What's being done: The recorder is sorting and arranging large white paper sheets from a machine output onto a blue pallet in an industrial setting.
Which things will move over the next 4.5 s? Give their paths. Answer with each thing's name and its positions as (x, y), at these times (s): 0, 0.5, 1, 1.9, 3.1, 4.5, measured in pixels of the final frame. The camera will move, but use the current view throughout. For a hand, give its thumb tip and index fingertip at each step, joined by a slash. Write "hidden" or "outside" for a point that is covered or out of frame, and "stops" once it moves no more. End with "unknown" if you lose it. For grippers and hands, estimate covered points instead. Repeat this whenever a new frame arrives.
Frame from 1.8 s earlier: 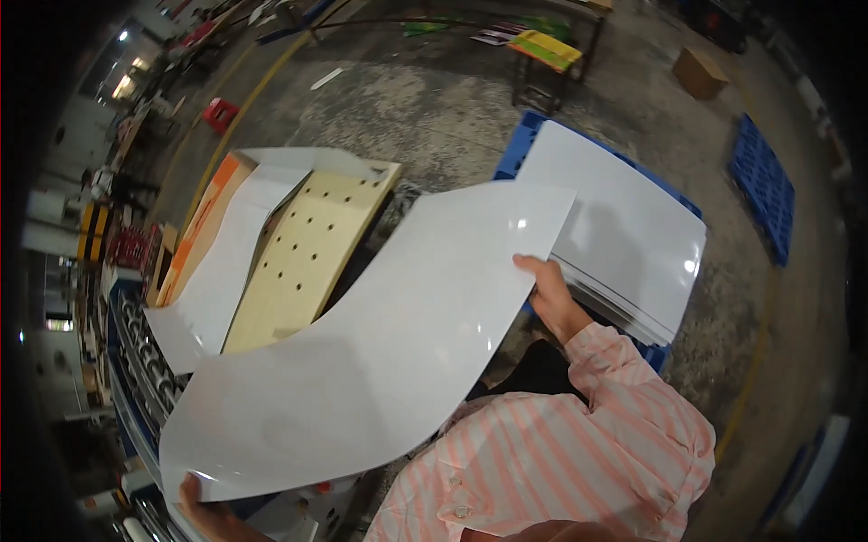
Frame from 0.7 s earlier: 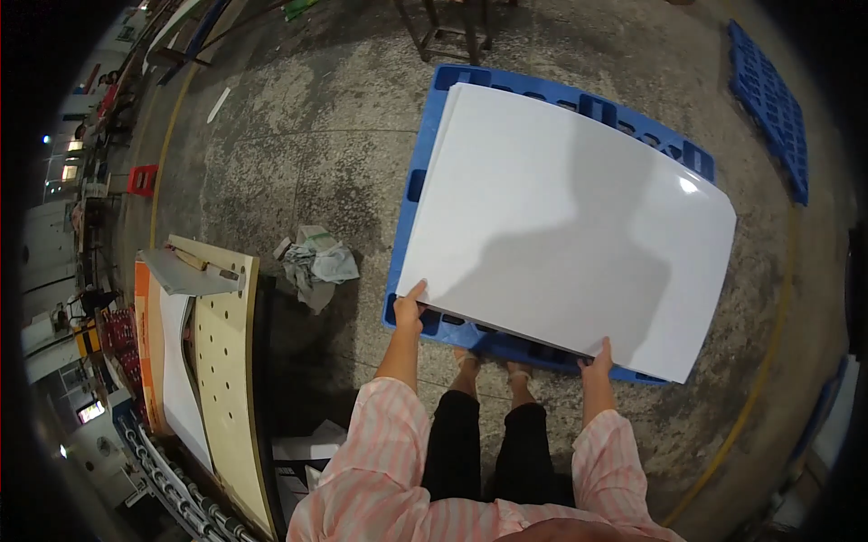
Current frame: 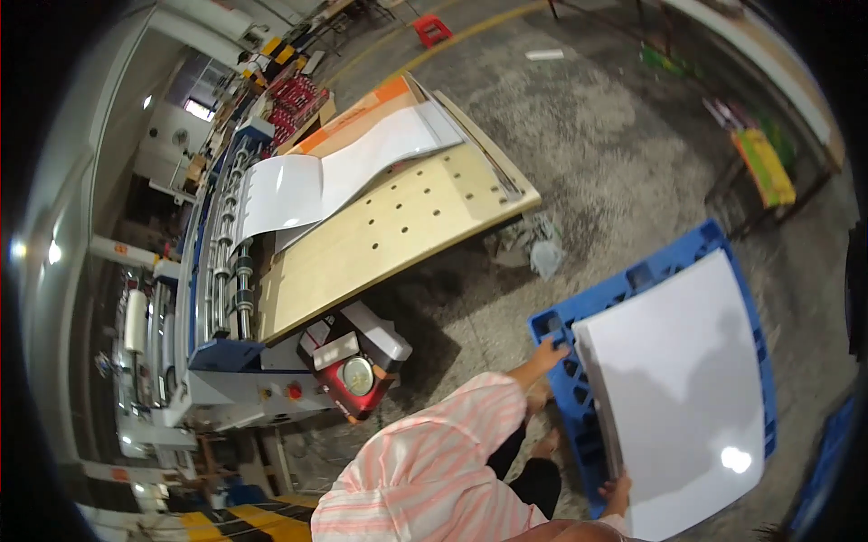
bundle of large glossy white sheets: (674, 393) (688, 328) stops
left hand: (571, 350)/(568, 339) (425, 417)/(425, 420) (356, 362)/(360, 361) (319, 294)/(324, 294) (280, 273)/(280, 273) (289, 255)/(291, 265)
right hand: (623, 467)/(617, 475) (582, 412)/(583, 415) (456, 326)/(461, 324) (460, 208)/(462, 206) (455, 230)/(467, 228) (454, 224)/(467, 223)

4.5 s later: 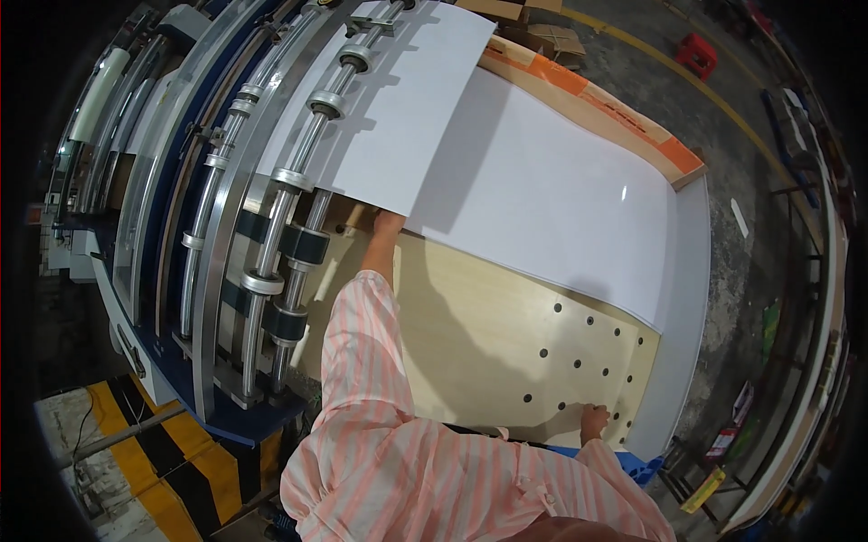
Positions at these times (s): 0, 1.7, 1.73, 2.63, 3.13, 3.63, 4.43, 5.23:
stack of large white sheets: (542, 203) (542, 203) (542, 203) (542, 203) (542, 203) (542, 203) (576, 220) (576, 218)
left hand: (408, 205)/(397, 210) (384, 222)/(411, 218) (384, 222)/(411, 219) (374, 220)/(400, 219) (380, 221)/(406, 219) (377, 225)/(402, 221) (575, 288)/(578, 292) (588, 289)/(592, 293)
right hand: (592, 406)/(597, 410) (587, 407)/(595, 410) (587, 408)/(595, 410) (582, 405)/(593, 407) (584, 408)/(596, 410) (582, 392)/(597, 388) (595, 291)/(609, 284) (589, 292)/(593, 289)

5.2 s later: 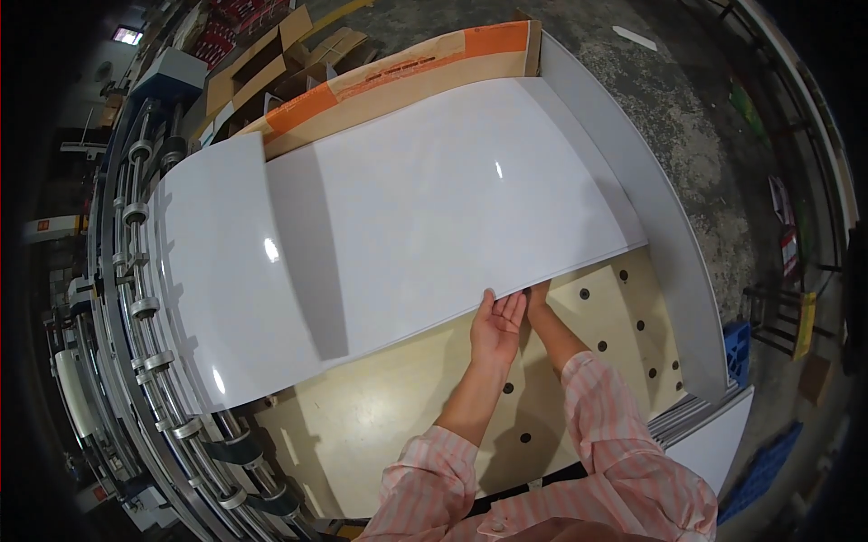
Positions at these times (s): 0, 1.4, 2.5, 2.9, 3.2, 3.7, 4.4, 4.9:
large glossy white sheet: hidden hidden (169, 341) (169, 341) (169, 341) (417, 197) (413, 232) (419, 213)
left hand: (507, 287)/(517, 284) (366, 343)/(374, 336) (388, 353)/(385, 346) (423, 401)/(415, 390) (400, 418)/(403, 405) (324, 302)/(320, 302) (324, 356)/(315, 353) (312, 381)/(314, 372)
right hand: (539, 259)/(542, 249) (602, 262)/(596, 261) (612, 248)/(608, 254) (608, 283)/(607, 283) (558, 359)/(542, 365) (588, 191)/(585, 183) (525, 280)/(518, 291) (543, 298)/(556, 274)

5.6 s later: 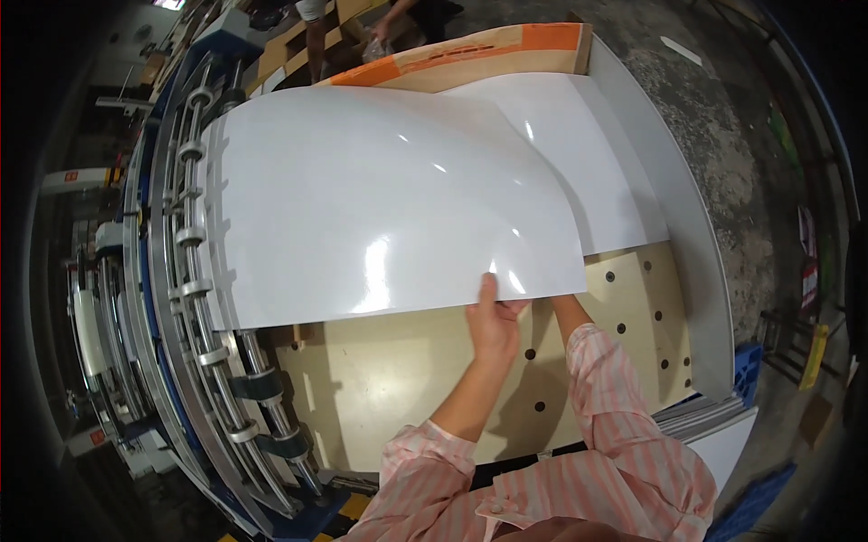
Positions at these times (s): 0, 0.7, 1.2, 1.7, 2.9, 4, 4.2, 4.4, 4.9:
pink multicolored roll: hidden (598, 320) (684, 357) stops
large glossy white sheet: (393, 210) (482, 194) (482, 194) (482, 194) hidden hidden hidden hidden hidden
stack of large white sheets: (604, 183) (604, 183) (604, 183) (604, 183) (604, 183) (429, 206) (458, 200) (440, 205) (440, 205)
left hand: (492, 275)/(497, 263) (577, 314)/(582, 304) (425, 310)/(426, 305) (432, 304)/(434, 297) (400, 395)/(381, 384) (299, 316)/(303, 315) (307, 312)/(306, 311) (339, 310)/(338, 306) (379, 389)/(364, 378)
right hand: (544, 250)/(559, 241) (602, 355)/(620, 345) (650, 382)/(668, 370) (620, 255)/(620, 256) (594, 362)/(607, 336) (579, 253)/(577, 255) (590, 246)/(589, 251) (608, 254)/(609, 256) (593, 353)/(605, 334)

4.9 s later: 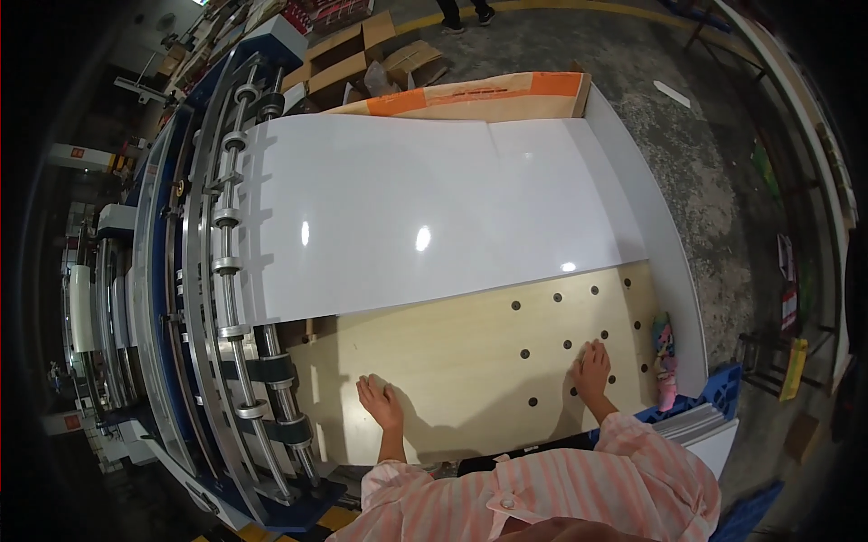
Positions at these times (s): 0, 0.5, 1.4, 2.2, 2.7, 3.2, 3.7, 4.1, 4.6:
pink multicolored roll: (665, 360) (665, 360) (665, 360) (663, 354) (665, 346) (670, 344) (635, 339) (609, 340) (608, 339)
stack of large white sheets: (468, 210) (468, 210) (469, 222) (434, 226) (434, 226) (432, 223) (447, 222) (455, 219) (462, 217)
left hand: (384, 386)/(371, 376) (389, 387)/(372, 377) (328, 313)/(331, 316) (349, 320)/(357, 315) (345, 317)/(363, 309) (352, 312)/(369, 302) (350, 309)/(369, 304) (364, 316)/(388, 293) (386, 312)/(413, 287)
right hand: (581, 359)/(591, 342) (576, 360)/(587, 343) (612, 355)/(626, 339) (659, 388)/(678, 382) (660, 385)/(678, 383) (664, 382)/(679, 383) (627, 381)/(641, 374) (607, 385)/(621, 376) (606, 384)/(621, 374)

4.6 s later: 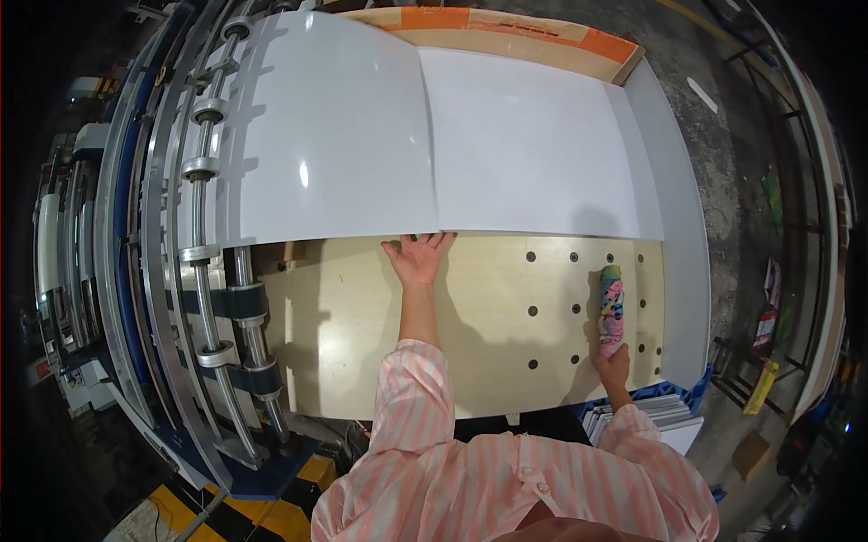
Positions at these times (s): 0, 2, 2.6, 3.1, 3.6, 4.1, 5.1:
pink multicolored roll: (612, 312) (562, 237) (566, 236) (566, 236) (566, 236) (562, 235) hidden
stack of large white sheets: (488, 149) (496, 153) (511, 150) stops
left hand: (382, 241)/(417, 216) (464, 230)/(474, 239) (466, 278)/(472, 276) (464, 274)/(470, 274) (466, 271)/(470, 271) (514, 208)/(524, 211) (489, 281)/(486, 275)
right hand: (601, 357)/(616, 350) (547, 241)/(578, 223) (559, 278)/(584, 260) (560, 287)/(581, 270) (559, 287)/(580, 270) (547, 238)/(573, 232) (574, 325)/(598, 306)

